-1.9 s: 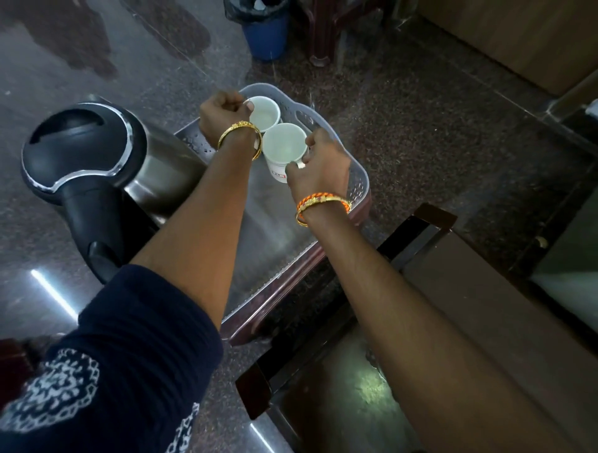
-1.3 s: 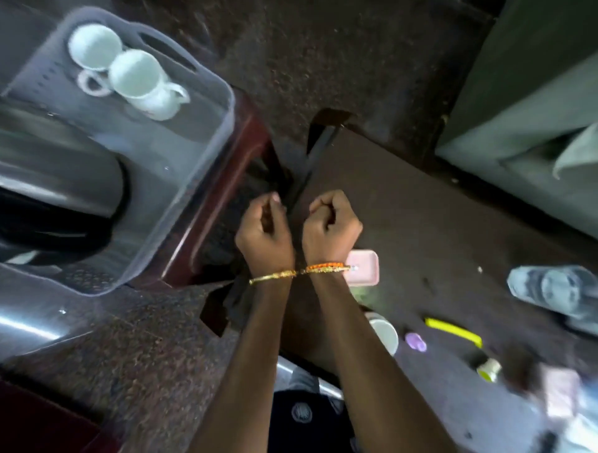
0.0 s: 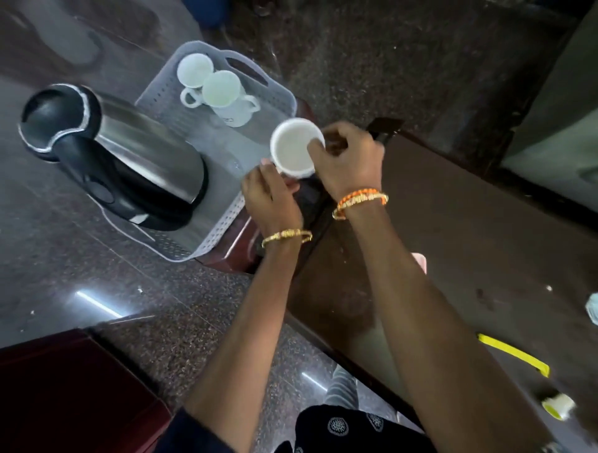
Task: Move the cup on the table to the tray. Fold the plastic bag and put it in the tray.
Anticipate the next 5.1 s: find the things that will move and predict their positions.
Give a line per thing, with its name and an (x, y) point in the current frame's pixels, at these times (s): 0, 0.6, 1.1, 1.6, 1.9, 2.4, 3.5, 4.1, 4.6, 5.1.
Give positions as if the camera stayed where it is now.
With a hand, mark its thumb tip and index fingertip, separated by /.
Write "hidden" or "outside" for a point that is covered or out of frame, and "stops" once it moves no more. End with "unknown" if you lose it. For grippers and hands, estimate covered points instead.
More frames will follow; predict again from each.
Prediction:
white cup with handle: (297, 148) (249, 114) (258, 113) stops
clear plastic zip bag: hidden hidden hidden hidden outside outside outside outside (422, 301) (312, 185)
left hand: (262, 162)/(279, 164) (226, 123)/(241, 130) (249, 122)/(246, 130) (321, 186)/(319, 187) (434, 301)/(424, 304) outside outside outside/(569, 445) (386, 243)/(379, 248) (280, 172)/(281, 167)
right hand: (314, 141)/(317, 140) (263, 101)/(271, 97) (268, 96)/(275, 96) (362, 182)/(355, 203) (460, 300)/(453, 321) outside outside outside (446, 302)/(444, 287) (342, 193)/(343, 180)

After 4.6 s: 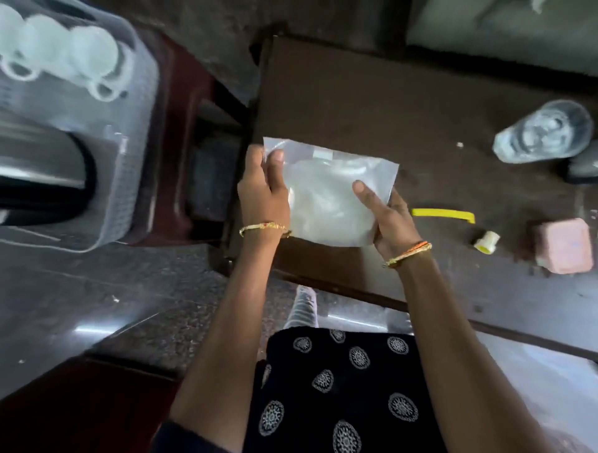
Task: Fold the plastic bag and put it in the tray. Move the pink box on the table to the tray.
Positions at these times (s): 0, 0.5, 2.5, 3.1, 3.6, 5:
clear plastic zip bag: (329, 194) (191, 115) outside (44, 90) stops
pink lidded box: (564, 246) (564, 246) (564, 246) (564, 246) (564, 246) (381, 197)
left hand: (276, 150)/(276, 160) (114, 107)/(134, 107) outside/(6, 63) (194, 106)/(214, 115) (450, 231)/(445, 234) (299, 183)/(298, 167)
right hand: (350, 186)/(352, 175) (204, 111)/(208, 99) (48, 74)/(50, 58) (270, 102)/(267, 139) (507, 237)/(495, 244) (392, 204)/(403, 207)

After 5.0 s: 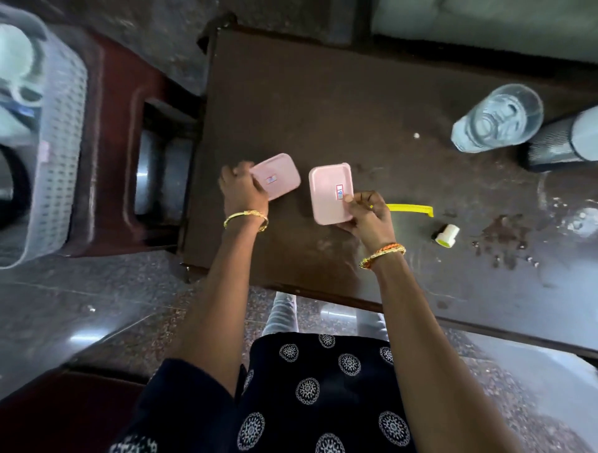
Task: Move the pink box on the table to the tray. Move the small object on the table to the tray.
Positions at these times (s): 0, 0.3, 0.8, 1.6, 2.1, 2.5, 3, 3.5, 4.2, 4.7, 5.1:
pink lidded box: (276, 177) (228, 177) outside (33, 133) hidden hidden hidden hidden hidden hidden hidden
pink lidded box: (332, 193) (281, 178) (39, 89) (21, 104) (22, 122) (1, 116) outside stops
small purple cap: (358, 231) (358, 231) (358, 231) (358, 231) (358, 231) (358, 231) (358, 231) (371, 233) (353, 224) (72, 195) (1, 166)
small white and yellow cap: (448, 235) (448, 235) (448, 235) (448, 235) (448, 235) (448, 235) (448, 235) (449, 235) (413, 225) (140, 153) outside
left hand: (248, 182)/(248, 166) (193, 182)/(198, 173) outside (13, 154)/(10, 141) outside/(4, 136) outside/(10, 142) (247, 204)/(250, 202) (383, 248)/(376, 228) (352, 228)/(354, 217) (58, 205)/(45, 191) (7, 189)/outside
right hand: (343, 201)/(352, 204) (291, 189)/(294, 189) (67, 113)/(69, 110) (38, 88)/(29, 81) outside outside (275, 205)/(268, 207) (446, 235)/(461, 244) (416, 221)/(423, 221) (139, 165)/(124, 143) outside

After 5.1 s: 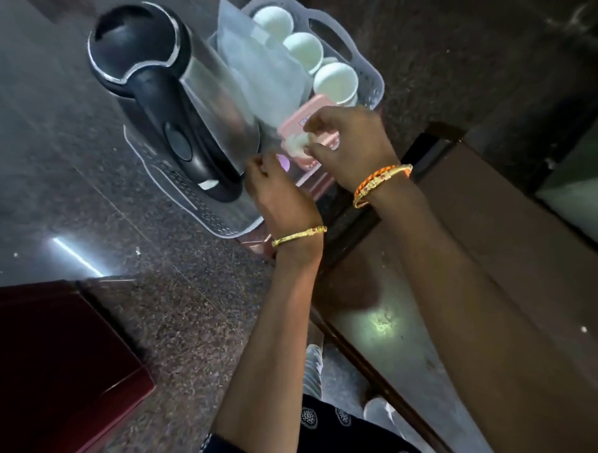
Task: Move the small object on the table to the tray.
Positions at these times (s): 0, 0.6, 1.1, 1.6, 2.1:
small purple cap: (282, 163) (273, 178) (267, 188) (281, 184) (296, 188)
small white and yellow cap: (299, 144) (292, 178) (289, 178) (291, 169) (291, 169)
left hand: (276, 184)/(267, 151) (269, 178)/(254, 162) (266, 185)/(265, 179) (272, 189)/(272, 178) (399, 276)/(403, 265)
right hand: (307, 144)/(305, 128) (282, 160)/(289, 152) (290, 153)/(294, 157) (286, 147)/(285, 152) (447, 289)/(446, 284)

